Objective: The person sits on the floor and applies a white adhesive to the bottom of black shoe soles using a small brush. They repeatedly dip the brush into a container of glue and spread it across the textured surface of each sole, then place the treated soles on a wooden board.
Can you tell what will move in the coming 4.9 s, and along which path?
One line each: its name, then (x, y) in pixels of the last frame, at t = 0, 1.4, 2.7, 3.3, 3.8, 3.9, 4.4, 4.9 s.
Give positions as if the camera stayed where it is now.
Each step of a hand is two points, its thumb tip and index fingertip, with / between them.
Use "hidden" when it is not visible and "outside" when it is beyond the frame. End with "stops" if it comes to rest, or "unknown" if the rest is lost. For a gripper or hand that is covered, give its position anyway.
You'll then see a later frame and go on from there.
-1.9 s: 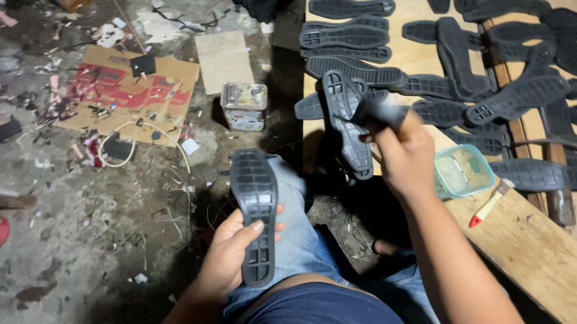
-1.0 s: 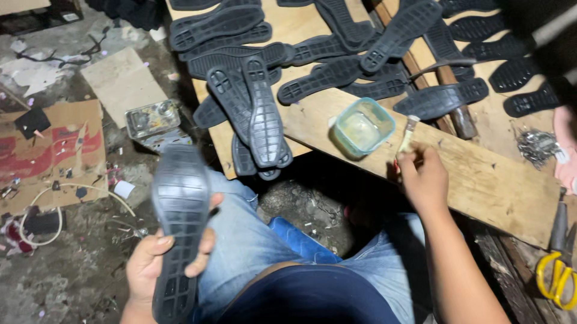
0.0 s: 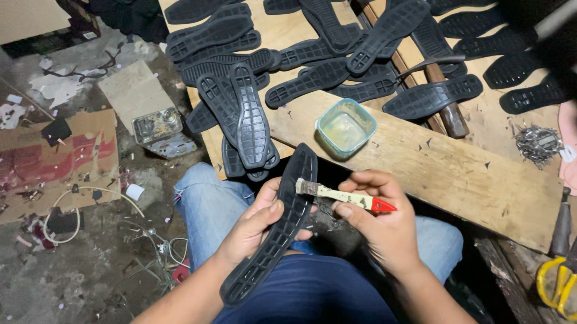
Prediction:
black rubber shoe sole: (279, 229) (255, 184) (273, 143) (265, 129) (262, 153) (261, 168) (253, 159) (280, 135)
small brush with cream and red handle: (346, 196) (383, 153) (309, 250) (308, 264) (381, 140) (365, 129) (360, 117) (374, 168)
left hand: (280, 203)/(296, 185) (237, 192)/(267, 142) (252, 160)/(281, 101) (254, 148)/(262, 88) (247, 152)/(262, 114) (245, 152)/(260, 127) (235, 156)/(253, 129) (262, 141)/(277, 107)
right hand: (345, 206)/(354, 180) (380, 157)/(376, 147) (314, 251)/(314, 236) (316, 258)/(318, 239) (379, 142)/(383, 130) (362, 132)/(369, 122) (355, 122)/(363, 115) (378, 166)/(376, 157)

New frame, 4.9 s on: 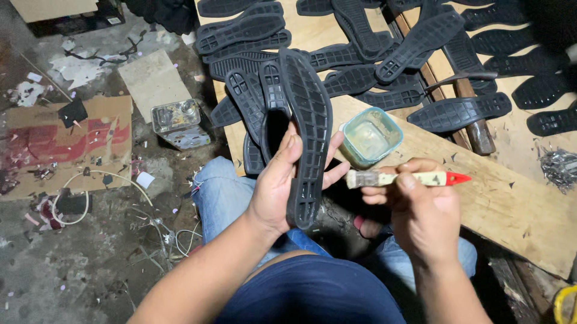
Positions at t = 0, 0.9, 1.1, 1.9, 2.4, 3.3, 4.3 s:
black rubber shoe sole: (310, 137) (322, 136) (316, 138) (312, 140) (316, 145) (282, 145) (264, 199)
small brush with cream and red handle: (408, 179) (372, 221) (365, 248) (396, 241) (338, 254) (414, 234) (423, 150)
left hand: (294, 141)/(309, 109) (303, 140)/(321, 109) (298, 132)/(319, 113) (288, 128)/(321, 122) (292, 137)/(322, 116) (252, 149)/(289, 117) (257, 182)/(294, 160)
right hand: (406, 176)/(403, 168) (355, 229)/(357, 213) (346, 256)/(347, 239) (370, 248)/(371, 234) (317, 248)/(320, 231) (381, 229)/(396, 217) (414, 152)/(414, 145)

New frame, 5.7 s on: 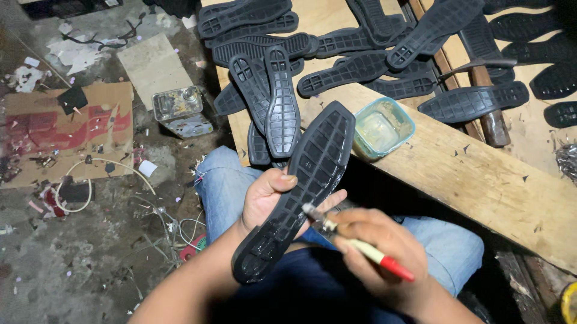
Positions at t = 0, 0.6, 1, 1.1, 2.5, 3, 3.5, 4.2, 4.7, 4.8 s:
black rubber shoe sole: (299, 191) (290, 216) (284, 227) (280, 229) (272, 224) (274, 214) (287, 223) (281, 226) (276, 220) (272, 218)
small brush with cream and red handle: (357, 243) (420, 179) (428, 184) (414, 186) (383, 131) (424, 153) (398, 169) (395, 177) (393, 179) (383, 166)
left hand: (291, 177)/(324, 159) (282, 197)/(330, 157) (275, 207)/(327, 163) (274, 209)/(329, 165) (271, 190)/(302, 158) (271, 174)/(304, 145) (296, 189)/(324, 154) (291, 193)/(321, 159) (275, 184)/(312, 152) (268, 175)/(307, 153)
right hand: (340, 246)/(346, 232) (403, 185)/(409, 174) (408, 185)/(412, 175) (406, 187)/(408, 177) (372, 139)/(379, 131) (415, 149)/(417, 152) (390, 163)/(389, 160) (380, 172)/(387, 168) (376, 176)/(379, 172) (379, 168)/(382, 163)

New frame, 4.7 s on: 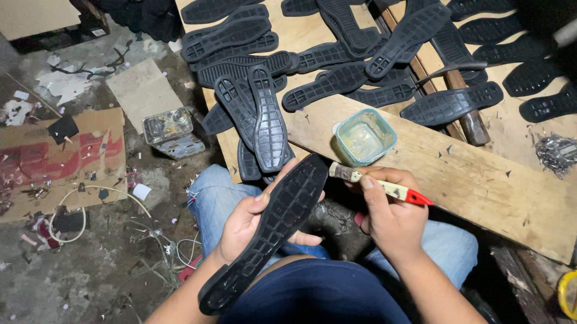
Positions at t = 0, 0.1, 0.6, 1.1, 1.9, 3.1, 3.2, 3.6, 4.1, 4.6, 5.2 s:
black rubber shoe sole: (269, 234) (265, 232) (274, 228) (282, 231) (290, 214) (282, 212) (280, 208) (278, 219) (290, 158) (294, 156) (296, 203)
small brush with cream and red handle: (380, 184) (370, 173) (364, 202) (345, 216) (313, 264) (373, 176) (314, 241) (357, 189) (306, 223) (310, 236) (357, 163)
left hand: (265, 199)/(300, 164) (258, 191)/(295, 166) (273, 185)/(303, 162) (283, 189)/(314, 170) (291, 176)/(308, 146) (273, 170)/(300, 143) (269, 169)/(295, 141) (273, 183)/(304, 159) (272, 119)/(305, 106) (280, 116)/(313, 102) (281, 146)/(340, 150)
right hand: (364, 183)/(367, 179) (366, 175)/(369, 170) (356, 208)/(358, 192) (327, 218)/(331, 205) (304, 260)/(301, 249) (343, 180)/(348, 168) (296, 238)/(299, 225) (350, 183)/(353, 175) (291, 229)/(290, 215) (290, 243)/(293, 226) (339, 173)/(346, 160)

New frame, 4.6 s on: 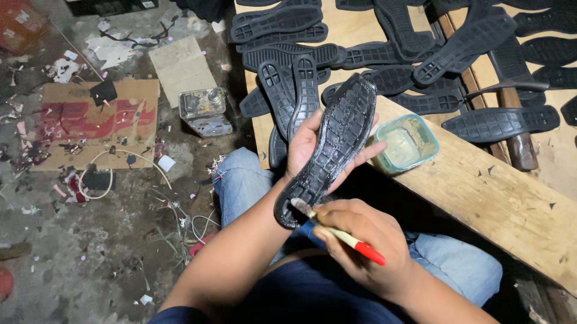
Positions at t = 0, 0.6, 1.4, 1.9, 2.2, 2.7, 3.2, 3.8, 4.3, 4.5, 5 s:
black rubber shoe sole: (328, 151) (323, 198) (316, 203) (325, 163) (326, 136) (310, 147) (315, 162) (290, 190) (312, 174) (323, 173) (319, 170)
small brush with cream and red handle: (337, 232) (397, 167) (463, 161) (394, 215) (347, 262) (419, 203) (376, 208) (401, 142) (435, 190) (405, 210) (389, 239)
left hand: (321, 109)/(357, 99) (318, 139)/(377, 153) (303, 152)/(353, 142) (309, 114)/(362, 113) (307, 84)/(354, 85) (281, 95)/(321, 88) (270, 124)/(322, 117) (241, 165)/(300, 145) (278, 157)/(318, 141) (288, 156)/(331, 141) (281, 151)/(325, 136)
right hand: (315, 236)/(322, 220) (375, 175)/(384, 163) (433, 159)/(438, 150) (370, 215)/(377, 200) (328, 256)/(328, 244) (394, 203)/(381, 205) (367, 213)/(355, 187) (396, 153)/(396, 142) (419, 192)/(421, 179) (384, 219)/(388, 205) (363, 244)/(365, 232)

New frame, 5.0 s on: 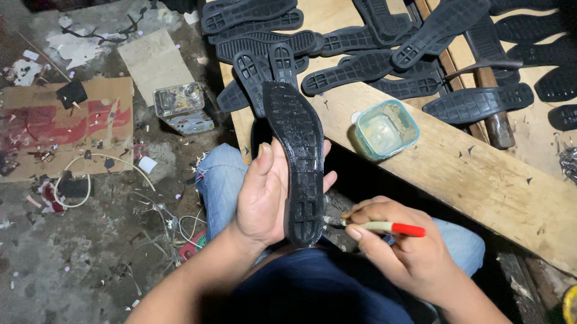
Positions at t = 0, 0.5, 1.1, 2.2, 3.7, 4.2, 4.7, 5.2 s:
black rubber shoe sole: (301, 162) (296, 157) (316, 168) (288, 126) (328, 149) (295, 131) outside outside
small brush with cream and red handle: (374, 227) (368, 252) (383, 197) (377, 244) (434, 172) (434, 172) (434, 172) hidden
left hand: (261, 146)/(306, 127) (253, 139)/(296, 116) (273, 169)/(317, 132) (244, 118)/(289, 88) (314, 151)/(319, 113) (295, 175)/(275, 108) (172, 98)/(167, 98) (194, 106)/(186, 104)
right hand: (350, 233)/(352, 221) (343, 264)/(344, 248) (365, 196)/(371, 186) (359, 243)/(364, 222) (336, 256)/(368, 183) (338, 222)/(362, 167) outside/(320, 3) outside

